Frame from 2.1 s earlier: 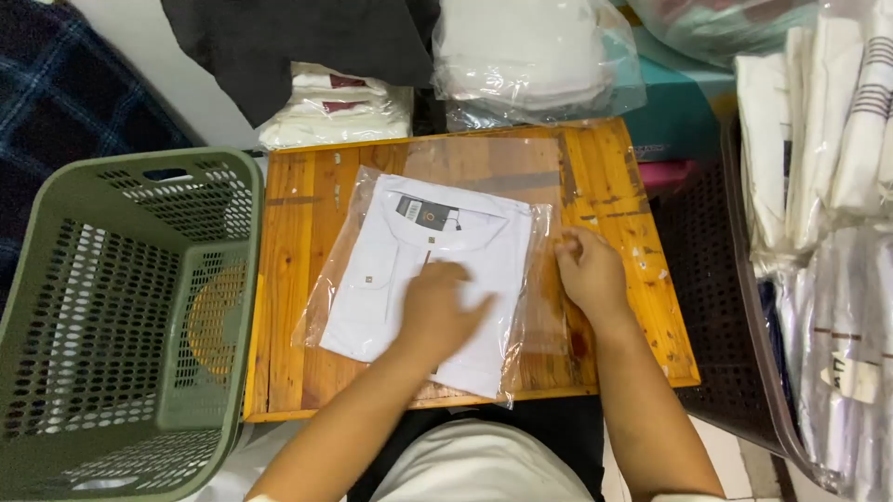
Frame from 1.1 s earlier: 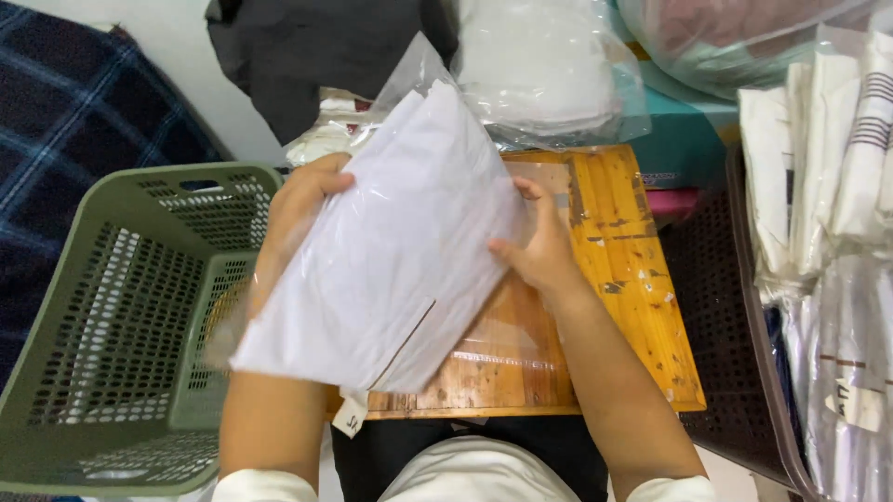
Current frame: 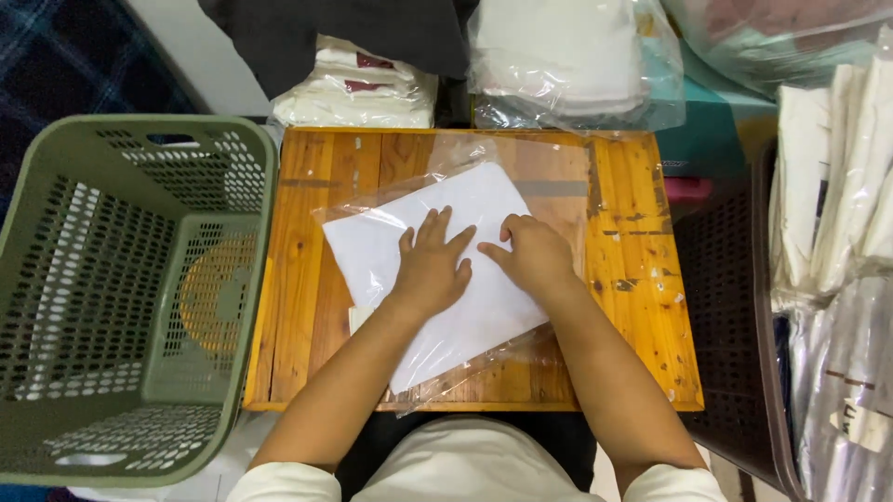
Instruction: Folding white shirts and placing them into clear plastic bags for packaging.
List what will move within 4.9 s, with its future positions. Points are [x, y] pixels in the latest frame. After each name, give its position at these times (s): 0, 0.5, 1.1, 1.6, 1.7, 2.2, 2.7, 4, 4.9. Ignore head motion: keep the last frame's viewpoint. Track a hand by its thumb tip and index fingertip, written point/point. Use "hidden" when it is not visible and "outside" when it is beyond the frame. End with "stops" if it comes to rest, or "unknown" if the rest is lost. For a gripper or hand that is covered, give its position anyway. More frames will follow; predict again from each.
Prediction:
folded white shirt with brown stripe: [435, 272] [442, 272] [442, 272] [446, 272] [449, 272] [449, 266] [448, 270] [462, 270] [568, 244]
clear plastic bag with size sticker: [435, 275] [436, 276] [451, 275] [450, 274] [452, 275] [452, 269] [450, 273] [457, 279] [376, 285]
left hand: [464, 262]/[473, 231] [495, 279]/[472, 224] [497, 285]/[474, 227] [476, 276]/[474, 245] [430, 253]/[421, 227] [351, 270]/[343, 270] [338, 262]/[337, 259] [341, 266]/[338, 253] [276, 267]/[276, 263]
right hand: [487, 248]/[504, 243] [502, 235]/[507, 244] [618, 203]/[623, 207] [545, 228]/[546, 223] [542, 231]/[543, 224] [524, 234]/[536, 226] [524, 245]/[537, 236] [514, 243]/[525, 229] [621, 222]/[636, 215]

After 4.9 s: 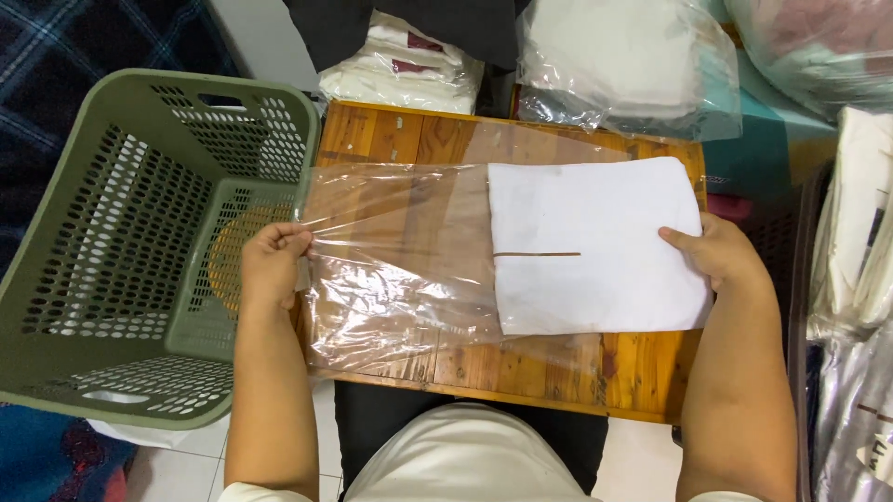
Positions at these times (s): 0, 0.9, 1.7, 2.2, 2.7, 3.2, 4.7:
clear plastic bag with size sticker: [402, 265] [445, 246] [432, 265] [264, 339] [169, 499] [191, 474] hidden
white plastic trash bag: [154, 435] [154, 435] [154, 435] [154, 435] [154, 435] [135, 402] [125, 444]
left hand: [308, 237]/[308, 233] [458, 270]/[455, 220] [424, 267]/[429, 256] [233, 359]/[221, 330] [104, 475]/[106, 472] [193, 457]/[202, 449] [174, 455]/[180, 458]
right hand: [657, 228]/[673, 223] [439, 300]/[433, 245] [414, 347]/[436, 222] [269, 361]/[257, 305] [185, 492]/[162, 468] [162, 467]/[157, 443] [201, 413]/[226, 408]

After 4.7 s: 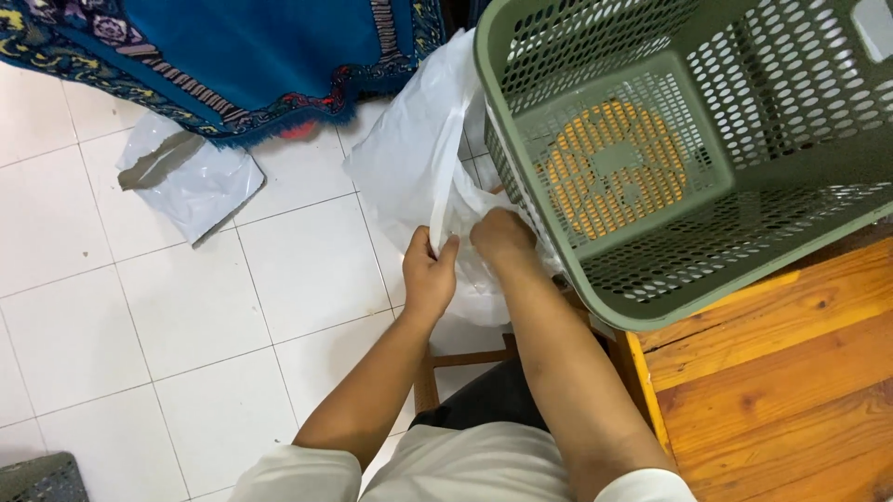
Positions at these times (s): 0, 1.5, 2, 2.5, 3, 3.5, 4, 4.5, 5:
white plastic trash bag: [426, 174] [461, 174] [434, 205] stops
green plastic laundry basket: [677, 146] [677, 146] [693, 153] [688, 145] [694, 122] stops
left hand: [451, 239]/[448, 245] [468, 235]/[472, 223] [565, 313]/[544, 246] [565, 302]/[540, 237] [625, 355]/[627, 333] outside outside outside outside
right hand: [478, 224]/[483, 238] [495, 318]/[501, 281] [602, 340]/[621, 304] [581, 331]/[606, 287] outside outside outside outside outside

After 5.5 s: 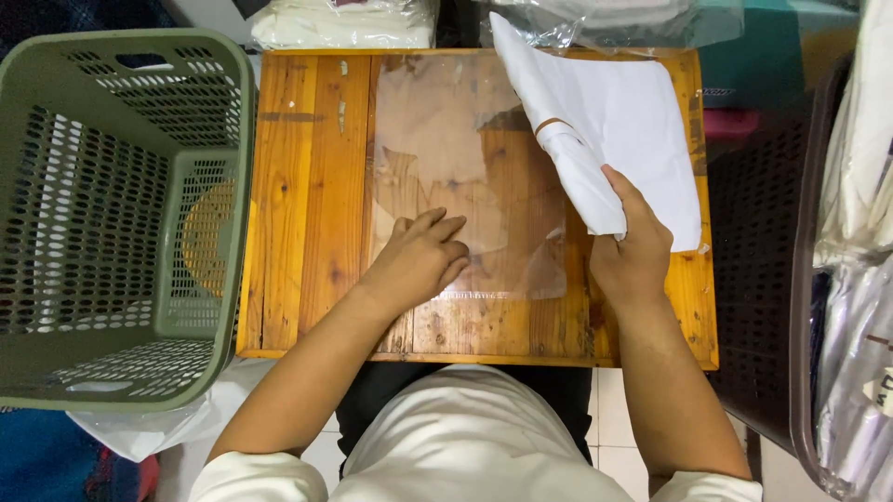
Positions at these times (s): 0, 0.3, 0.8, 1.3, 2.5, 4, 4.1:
folded white shirt with brown stripe: [611, 142] [621, 113] [662, 102] [472, 234] [586, 180] [504, 222] [498, 217]
clear plastic bag with printed seal strip: [467, 179] [447, 171] [445, 187] [402, 188] [387, 158] stops
left hand: [464, 263]/[463, 259] [438, 238]/[438, 234] [465, 312]/[479, 247] [400, 165]/[424, 167] [602, 337]/[600, 188] [410, 198]/[445, 141] [418, 171]/[409, 113]
right hand: [608, 211]/[611, 171] [642, 181]/[650, 158] [664, 166]/[676, 157] [531, 295]/[504, 279] [568, 254]/[570, 190] [548, 202]/[536, 171] [552, 190]/[541, 171]

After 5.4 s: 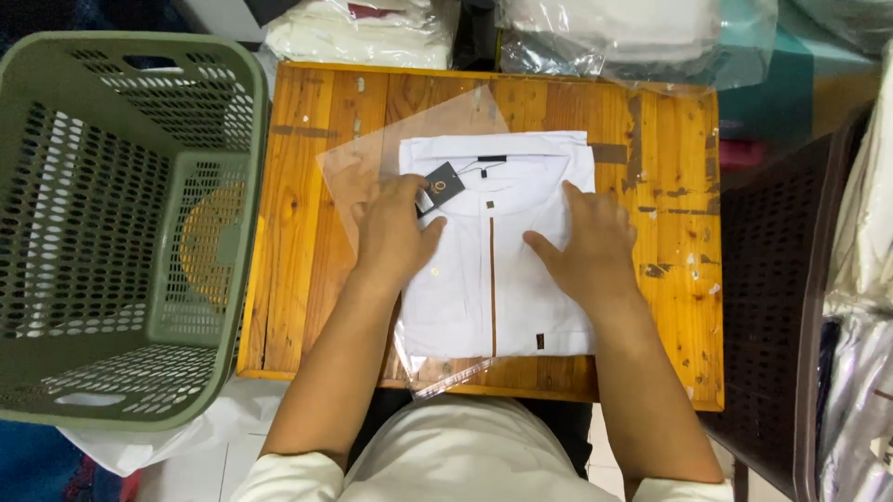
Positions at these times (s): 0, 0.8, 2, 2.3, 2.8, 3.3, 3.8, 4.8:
folded white shirt with brown stripe: [495, 245] [498, 246] [518, 241] [531, 230] [536, 226] [538, 220] [640, 194] [635, 217]
clear plastic bag with printed seal strip: [391, 202] [391, 202] [391, 202] [391, 202] [391, 202] [391, 202] [433, 229] [395, 167]
left hand: [439, 224]/[426, 186] [434, 248]/[395, 220] [460, 240]/[451, 196] [503, 249]/[483, 198] [487, 236]/[505, 197] [496, 247]/[522, 203] [488, 351]/[487, 311] [399, 208]/[400, 201]
right hand: [529, 233]/[568, 188] [556, 222]/[614, 199] [511, 206]/[609, 161] [522, 208]/[582, 164] [516, 244]/[542, 209] [510, 236]/[541, 225] [642, 196]/[657, 173] [631, 225]/[646, 216]

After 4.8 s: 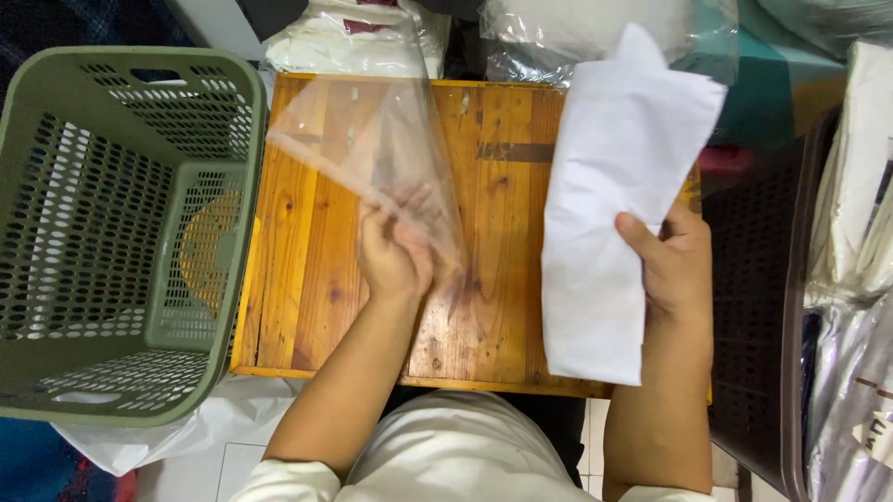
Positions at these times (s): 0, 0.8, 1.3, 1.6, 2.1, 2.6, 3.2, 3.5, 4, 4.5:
folded white shirt with brown stripe: [617, 209] [564, 220] [573, 217] [581, 214] [576, 223] [564, 285] [540, 284] [544, 270] [524, 265] [509, 254]
clear plastic bag with printed seal strip: [384, 160] [410, 201] [427, 197] [407, 193] [352, 175] [356, 171] [377, 162] [367, 167] [390, 158] [405, 122]
left hand: [390, 204]/[392, 198] [353, 236]/[346, 239] [425, 291]/[452, 260] [435, 280]/[443, 260] [440, 237]/[436, 205] [436, 202]/[447, 200] [456, 192]/[467, 192] [454, 207]/[462, 200] [499, 207]/[500, 189] [479, 215]/[503, 173]
right hand: [612, 217]/[627, 208] [567, 224]/[584, 225] [575, 216]/[591, 217] [577, 219]/[596, 220] [578, 244]/[597, 237] [554, 305]/[547, 289] [524, 291]/[505, 269] [525, 272]/[515, 253] [502, 255]/[505, 248] [498, 245]/[554, 150]

